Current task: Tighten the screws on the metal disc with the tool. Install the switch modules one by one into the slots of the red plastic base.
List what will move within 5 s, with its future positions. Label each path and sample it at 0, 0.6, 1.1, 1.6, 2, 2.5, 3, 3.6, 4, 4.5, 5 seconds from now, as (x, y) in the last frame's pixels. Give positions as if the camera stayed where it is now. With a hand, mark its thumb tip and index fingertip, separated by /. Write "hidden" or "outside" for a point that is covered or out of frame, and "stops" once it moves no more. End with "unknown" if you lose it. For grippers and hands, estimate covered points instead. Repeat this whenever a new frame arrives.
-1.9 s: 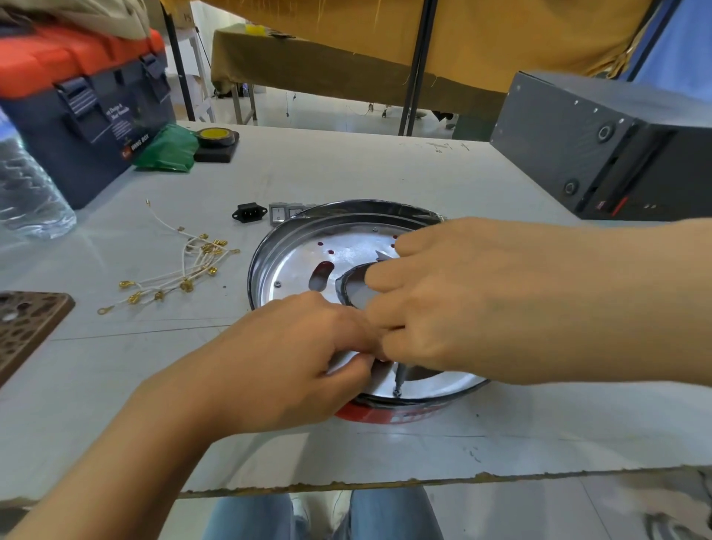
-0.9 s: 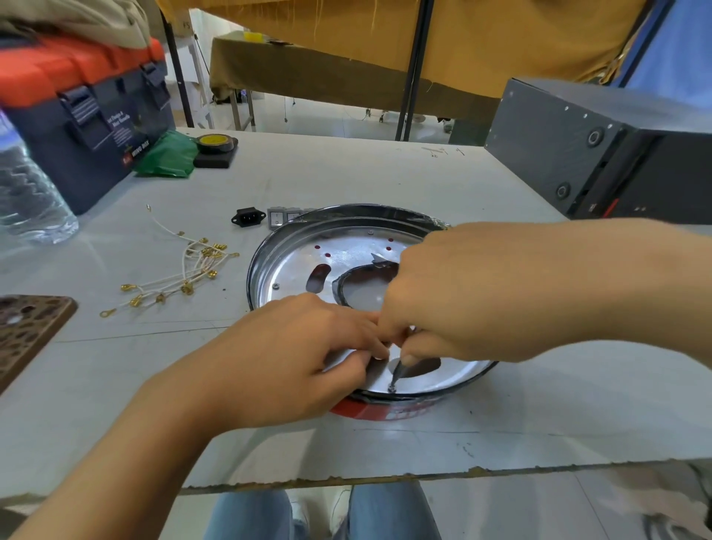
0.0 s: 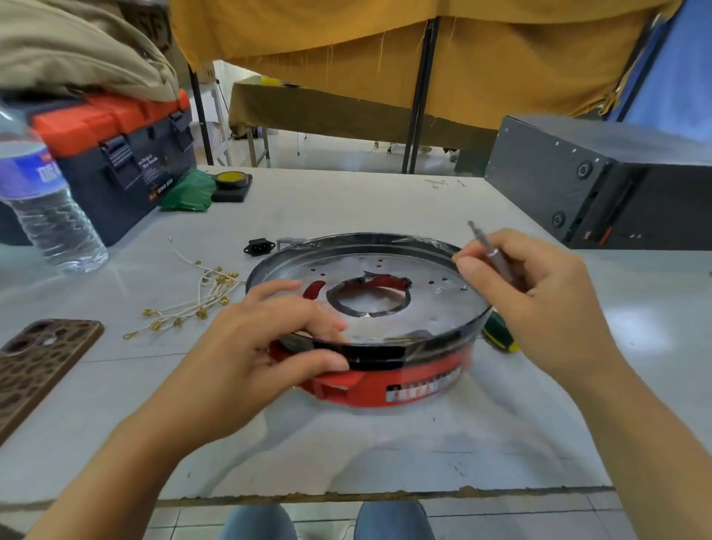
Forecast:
red plastic base with metal disc: (369, 315) (338, 243) (342, 293) (358, 328) (352, 330) (356, 324) (356, 323) (358, 325) (366, 321) (367, 320) (364, 309)
small metal screwdriver bit: (493, 254) (502, 220) (450, 258) (434, 234) (419, 233) (472, 274) hidden hidden hidden hidden hidden
gray rocker switch: (285, 244) (285, 244) (285, 244) (285, 244) (285, 244) (285, 244) (285, 244) (285, 244) (285, 244) (284, 244) (282, 227)
left hand: (347, 355)/(340, 346) (217, 163)/(255, 189) (237, 282)/(259, 281) (251, 271)/(262, 305) (283, 282)/(296, 263) (279, 278)/(302, 252) (285, 271)/(302, 251) (262, 246)/(274, 240) (282, 245)/(285, 222) (287, 242)/(283, 235) (283, 233)/(281, 209)
right hand: (459, 257)/(457, 266) (462, 224)/(468, 209) (435, 281)/(428, 270) (421, 264)/(401, 255) (408, 246)/(400, 247) (469, 279)/(468, 278) (452, 277)/(457, 282) (400, 258)/(389, 240) (406, 252)/(391, 237) (408, 238)/(407, 241) (402, 235)/(403, 235)

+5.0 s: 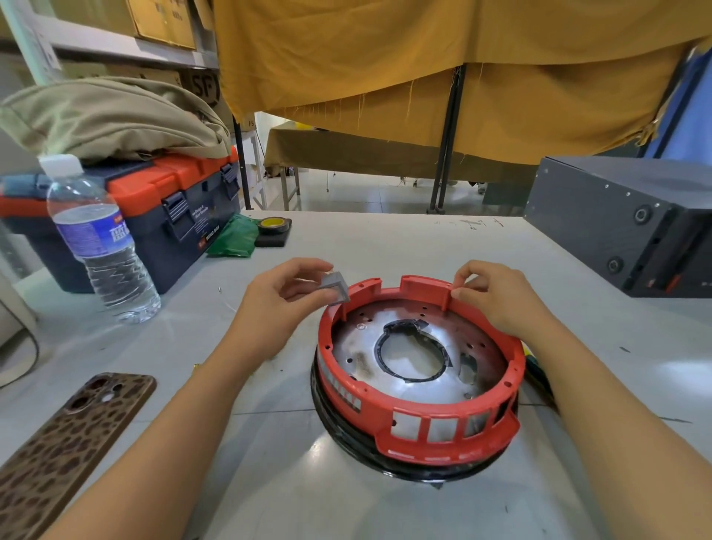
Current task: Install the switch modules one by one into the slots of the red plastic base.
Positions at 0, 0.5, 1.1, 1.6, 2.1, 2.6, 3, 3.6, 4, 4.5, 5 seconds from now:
red plastic base with metal disc: (417, 373) (418, 389) (431, 398) (431, 393) (427, 386) (427, 386) (425, 383) stops
gray rocker switch: (335, 287) (379, 376) (407, 463) (408, 452) (406, 444) (409, 443) (403, 439) (406, 436) (405, 434) (404, 432) (404, 428)
left hand: (334, 292)/(333, 269) (381, 378)/(379, 342) (407, 473)/(416, 435) (410, 459)/(415, 420) (409, 454)/(409, 420) (412, 450)/(410, 404) (409, 447)/(406, 397) (407, 433)/(411, 398) (403, 428)/(407, 402) (406, 421)/(405, 403) (393, 440)/(404, 399)
right hand: (451, 289)/(454, 290) (430, 329)/(419, 332) (433, 421)/(402, 403) (407, 464)/(408, 408) (407, 457)/(417, 422) (410, 448)/(415, 415) (409, 450)/(406, 403) (409, 433)/(417, 419) (409, 429)/(417, 417) (410, 420)/(418, 415) (408, 454)/(417, 413)

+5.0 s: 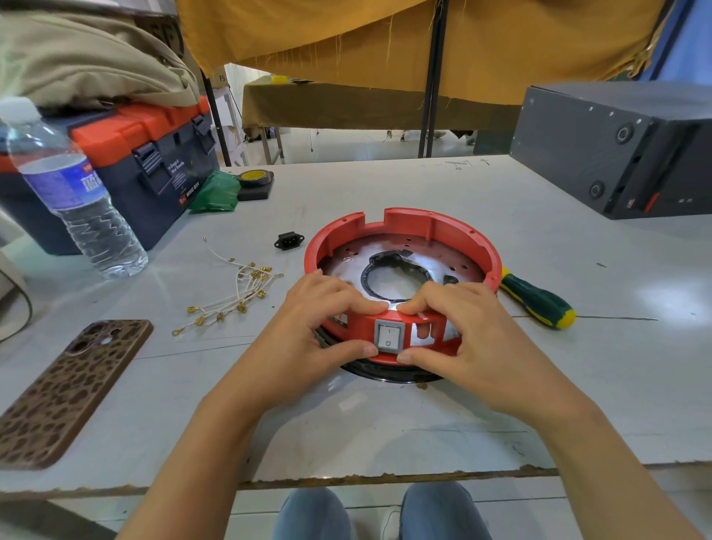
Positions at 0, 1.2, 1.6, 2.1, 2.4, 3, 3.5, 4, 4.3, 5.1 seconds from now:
red plastic base with metal disc: (403, 289) (403, 291) (405, 289) (402, 298) (403, 303) (417, 301) (410, 283) (404, 282) (404, 287) (413, 285)
gray rocker switch: (388, 336) (391, 336) (392, 335) (391, 318) stops
gray rocker switch: hidden hidden hidden hidden hidden (321, 238) (330, 204) (372, 239) (404, 271) (419, 328)
left hand: (378, 345)/(387, 309) (385, 340)/(385, 311) (385, 324)/(384, 315) (306, 249)/(319, 241) (311, 241)/(318, 228) (329, 243)/(331, 232) (330, 205)/(335, 180) (373, 245)/(384, 216) (411, 277)/(423, 247) (422, 335)/(416, 312)
right hand: (392, 356)/(400, 320) (393, 349)/(402, 322) (394, 328)/(399, 325) (437, 242)/(427, 228) (443, 231)/(425, 231) (456, 225)/(436, 229) (420, 307)/(400, 283) (410, 299)/(398, 297) (405, 292)/(410, 294) (442, 312)/(421, 291)

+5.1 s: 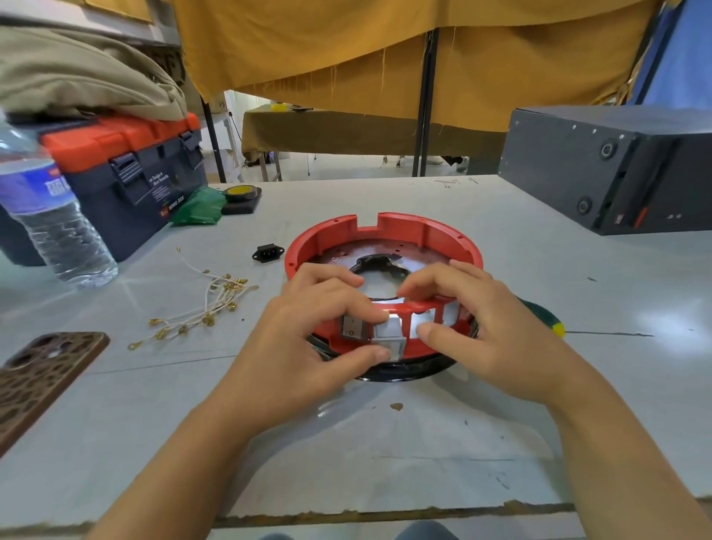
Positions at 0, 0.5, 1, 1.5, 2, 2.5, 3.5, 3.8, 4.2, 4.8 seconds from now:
gray rocker switch: (388, 338) (392, 337) (388, 334) (386, 335) (386, 334) (385, 332) (386, 328) (386, 328) (385, 328) (362, 333)
left hand: (390, 346)/(386, 321) (395, 346)/(385, 328) (392, 334)/(383, 314) (385, 326)/(381, 301) (382, 320)/(384, 301) (380, 317)/(383, 303) (380, 339)/(380, 301) (381, 338)/(380, 301) (375, 337)/(378, 305) (293, 255)/(308, 246)
right hand: (415, 321)/(392, 298) (394, 353)/(393, 308) (394, 345)/(390, 308) (390, 327)/(386, 307) (391, 324)/(388, 307) (391, 323)/(388, 309) (391, 350)/(394, 311) (390, 345)/(408, 307) (390, 340)/(411, 309) (416, 258)/(420, 267)

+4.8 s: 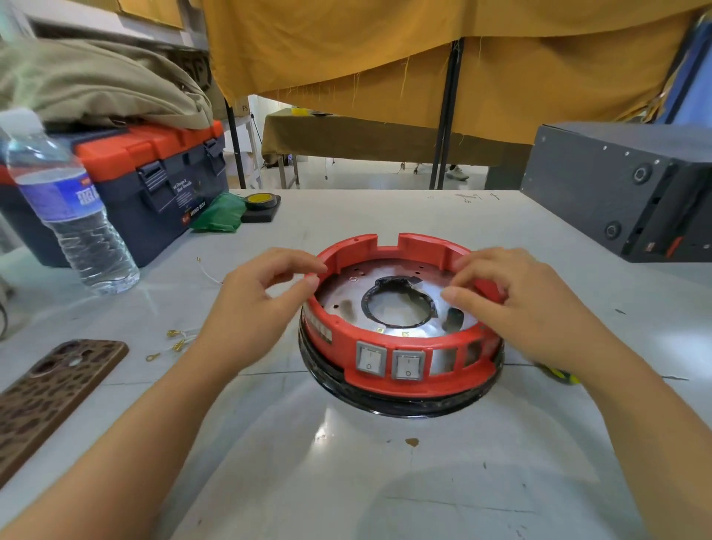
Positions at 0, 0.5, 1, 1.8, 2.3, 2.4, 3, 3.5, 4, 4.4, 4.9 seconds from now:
red plastic base with metal disc: (402, 322) (420, 321) (428, 325) (422, 325) (400, 325) (395, 323) (394, 332) stops
gray rocker switch: hidden hidden hidden (317, 255) (340, 235) (344, 241) (373, 313) (412, 328) (421, 345) (419, 385) (411, 380)
left hand: (313, 277)/(329, 268) (317, 267)/(326, 246) (336, 273)/(340, 266) (324, 250)/(321, 236) (346, 245)/(347, 223) (349, 252)/(354, 224) (388, 324)/(383, 266) (400, 326)/(396, 298) (428, 381)/(427, 302) (423, 406)/(420, 349) (413, 397)/(407, 354)
right hand: (439, 287)/(442, 295) (504, 280)/(467, 259) (508, 282)/(476, 264) (500, 276)/(472, 267) (475, 261)/(466, 278) (472, 253)/(467, 280) (411, 277)/(397, 279) (409, 340)/(408, 311) (433, 355)/(422, 340) (456, 325)/(442, 328) (423, 333)/(405, 335)

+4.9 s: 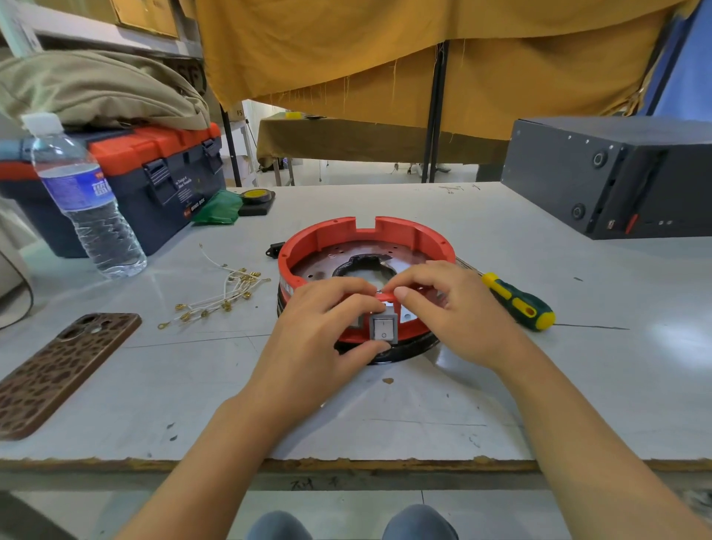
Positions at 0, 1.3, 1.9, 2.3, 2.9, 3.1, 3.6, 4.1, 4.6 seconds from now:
red plastic base with metal disc: (366, 287) (365, 285) (365, 283) (365, 283) (364, 285) (365, 285) (365, 286) (383, 290) (402, 299)
gray rocker switch: (384, 326) (379, 317) (378, 315) (378, 312) (379, 314) (379, 312) (380, 315) (406, 303) (406, 303)
left hand: (385, 338)/(381, 306) (376, 310)/(377, 292) (373, 306)/(374, 290) (371, 302)/(373, 292) (373, 325)/(372, 294) (372, 325)/(371, 295) (367, 322)/(370, 300) (298, 244)/(304, 235) (320, 259)/(333, 261)
right hand: (394, 289)/(380, 292) (385, 311)/(376, 289) (385, 312)/(392, 298) (385, 308)/(394, 299) (388, 328)/(391, 296) (387, 326)/(394, 296) (390, 320)/(392, 297) (441, 254)/(429, 226) (469, 255)/(448, 229)

